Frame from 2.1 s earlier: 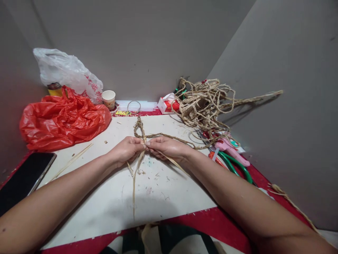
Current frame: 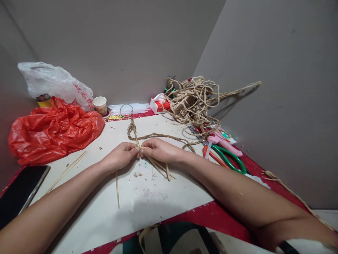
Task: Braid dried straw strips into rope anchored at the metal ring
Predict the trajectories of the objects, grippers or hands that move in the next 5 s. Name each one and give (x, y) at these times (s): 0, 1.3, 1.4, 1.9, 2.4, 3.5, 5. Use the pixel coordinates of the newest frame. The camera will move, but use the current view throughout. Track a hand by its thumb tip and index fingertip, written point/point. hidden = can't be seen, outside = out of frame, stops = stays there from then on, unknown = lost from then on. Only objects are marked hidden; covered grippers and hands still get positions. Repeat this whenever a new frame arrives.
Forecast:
straw braid with loose strip ends: (139, 147) (140, 146) (139, 146) (138, 148) (143, 147) (142, 149) (144, 151)
left hand: (141, 149)/(140, 157) (145, 149)/(143, 155) (144, 150)/(143, 157) (139, 160)/(138, 161) (144, 152)/(143, 156) (145, 151)/(138, 160) (150, 175)/(147, 174)
right hand: (139, 152)/(143, 158) (138, 146)/(144, 155) (137, 148)/(148, 154) (137, 151)/(145, 159) (141, 152)/(148, 156) (144, 162)/(146, 168) (144, 154)/(145, 159)

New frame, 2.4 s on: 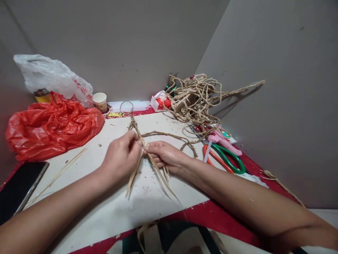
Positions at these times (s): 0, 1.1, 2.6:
left hand: (144, 149)/(143, 153) (145, 149)/(138, 158) (150, 173)/(147, 172)
right hand: (141, 149)/(148, 153) (144, 160)/(146, 165) (144, 151)/(145, 157)

